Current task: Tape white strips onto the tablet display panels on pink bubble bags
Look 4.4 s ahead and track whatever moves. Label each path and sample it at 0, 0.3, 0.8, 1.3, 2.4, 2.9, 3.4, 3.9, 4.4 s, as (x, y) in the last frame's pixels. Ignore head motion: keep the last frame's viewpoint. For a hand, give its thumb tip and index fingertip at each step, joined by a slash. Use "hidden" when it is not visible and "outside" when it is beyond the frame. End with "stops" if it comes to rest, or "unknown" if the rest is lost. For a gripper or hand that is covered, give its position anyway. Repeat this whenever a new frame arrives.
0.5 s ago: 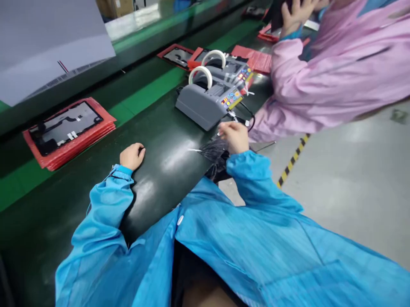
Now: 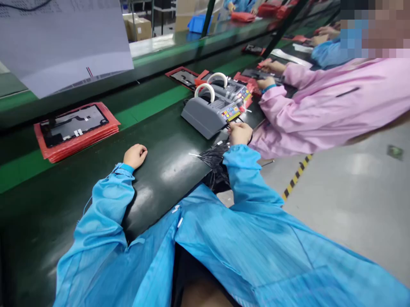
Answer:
display panel on pink bubble bag: (185, 78) (185, 78) (179, 78) (177, 81) (152, 109) (157, 160) (162, 166) stops
white tape strip: hidden (189, 107) (178, 79) hidden (186, 83) (182, 145) (170, 152) (152, 154) (153, 155)
left hand: (145, 152)/(146, 153) (146, 153)/(147, 154) (147, 153)/(149, 156) (148, 154)/(150, 156) (140, 118)/(143, 116) (149, 178)/(150, 186) (144, 175)/(140, 179) (148, 165)/(149, 160) (160, 168)/(153, 157)
right hand: (232, 123)/(229, 128) (186, 118)/(190, 111) (181, 90)/(182, 84) (177, 92)/(181, 84) (175, 101)/(179, 90) (170, 156)/(176, 144) (169, 149)/(172, 150) (155, 153)/(156, 157) (153, 154)/(158, 151)

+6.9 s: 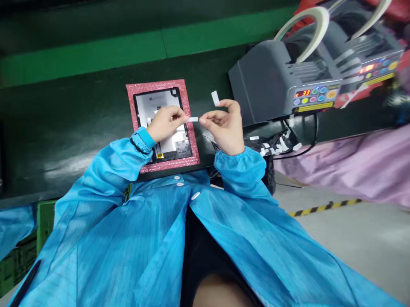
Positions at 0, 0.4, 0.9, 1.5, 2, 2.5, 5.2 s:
display panel on pink bubble bag: hidden hidden hidden (282, 13) (282, 13) (282, 13) (200, 9)
white tape strip: (193, 119) (187, 122) (184, 125) (90, 125) stops
white tape strip: (215, 98) (202, 100) (196, 105) (190, 112) (184, 117) (182, 120) (89, 121)
left hand: (187, 118)/(182, 123) (181, 121)/(177, 126) (179, 124)/(175, 129) (179, 110)/(174, 111) (176, 114)/(176, 118) (177, 116)/(174, 120) (182, 29)/(182, 29)
right hand: (198, 118)/(214, 106) (185, 119)/(199, 106) (183, 122)/(192, 108) (189, 113)/(196, 115) (188, 112)/(191, 116) (185, 118)/(185, 121) (176, 34)/(174, 39)

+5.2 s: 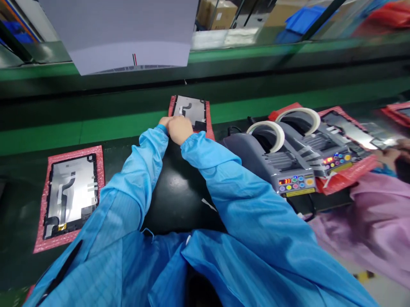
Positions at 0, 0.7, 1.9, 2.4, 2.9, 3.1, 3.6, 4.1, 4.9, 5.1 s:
display panel on pink bubble bag: (191, 114) (162, 172) (166, 185) stops
white tape strip: hidden hidden (295, 215) (160, 172) stops
white tape strip: hidden hidden hidden hidden hidden hidden (285, 200) (287, 198) (220, 209) (199, 194)
white tape strip: hidden hidden hidden hidden hidden hidden hidden (321, 202) (241, 187) (223, 175)
left hand: (178, 115)/(179, 116) (148, 191)/(145, 185) (155, 179)/(157, 179) (161, 189)/(162, 181) (162, 185)/(165, 170) (161, 185)/(164, 170) (173, 184)/(180, 173) (190, 187)/(191, 183) (217, 200)/(207, 196) (194, 185)/(188, 189)
right hand: (174, 123)/(173, 123) (176, 167)/(183, 175) (293, 209)/(285, 215) (168, 167)/(167, 172) (165, 166)/(167, 167) (171, 166)/(176, 167) (294, 197)/(278, 205) (309, 204)/(307, 205) (221, 202)/(238, 192) (205, 190)/(222, 182)

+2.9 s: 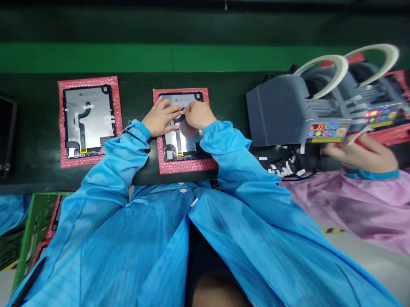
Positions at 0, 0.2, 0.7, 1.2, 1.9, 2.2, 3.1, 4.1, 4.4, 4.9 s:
white tape strip: hidden hidden (309, 145) (311, 144) (247, 141) (225, 130) (207, 126) (206, 130) stops
white tape strip: hidden hidden hidden (342, 150) (274, 122) (256, 112) (219, 108) (207, 121) (205, 119) (201, 122)
left hand: (180, 128)/(183, 115) (179, 127)/(183, 115) (191, 128)/(199, 118) (211, 129)/(211, 127) (242, 138)/(229, 136) (218, 126)/(208, 131) (199, 122)/(192, 125) (203, 115)/(199, 118) (197, 116)/(196, 120) (199, 117)/(193, 121)
right hand: (184, 110)/(185, 113) (192, 109)/(197, 111) (318, 144)/(295, 153) (330, 152)/(326, 154) (248, 137)/(266, 131) (231, 128)/(251, 122) (207, 124)/(221, 114) (209, 118)/(210, 124) (209, 118)/(210, 121) (202, 119)/(203, 123)

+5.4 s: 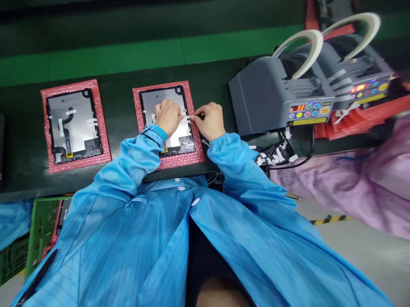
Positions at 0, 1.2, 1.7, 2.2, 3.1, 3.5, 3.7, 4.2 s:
display panel on pink bubble bag: (168, 124) (87, 117) (74, 123) (69, 122) stops
display panel on pink bubble bag: (333, 12) (333, 12) (333, 12) (333, 12) (284, 2) (273, 7) (242, 17) (173, 71)
white tape strip: (187, 118) (90, 114) stops
white tape strip: hidden hidden hidden (291, 132) hidden hidden outside (156, 71)
left hand: (181, 116)/(179, 116) (58, 117)/(57, 114) (46, 122)/(47, 120) unknown
right hand: (190, 116)/(190, 119) (114, 110)/(113, 106) (143, 130)/(143, 127) (304, 129)/(286, 143) (247, 20)/outside (243, 14)/outside (210, 20)/outside (161, 102)/(150, 80)

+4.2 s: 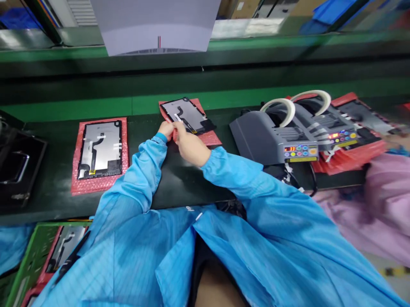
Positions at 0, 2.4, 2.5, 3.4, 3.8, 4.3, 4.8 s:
display panel on pink bubble bag: (188, 117) (182, 159) stops
white tape strip: (177, 118) (178, 149) (177, 149) hidden hidden hidden (187, 147)
white tape strip: hidden hidden hidden hidden (291, 164) (292, 166) (261, 165)
white tape strip: hidden hidden hidden hidden hidden (318, 166) (295, 160)
left hand: (182, 119)/(180, 120) (179, 163)/(180, 151) (178, 163)/(180, 150) (186, 159)/(182, 143) (188, 154)/(185, 145) (212, 166)/(206, 156) (225, 164)/(218, 157)
right hand: (179, 139)/(171, 123) (181, 146)/(182, 148) (181, 145)/(181, 149) unknown

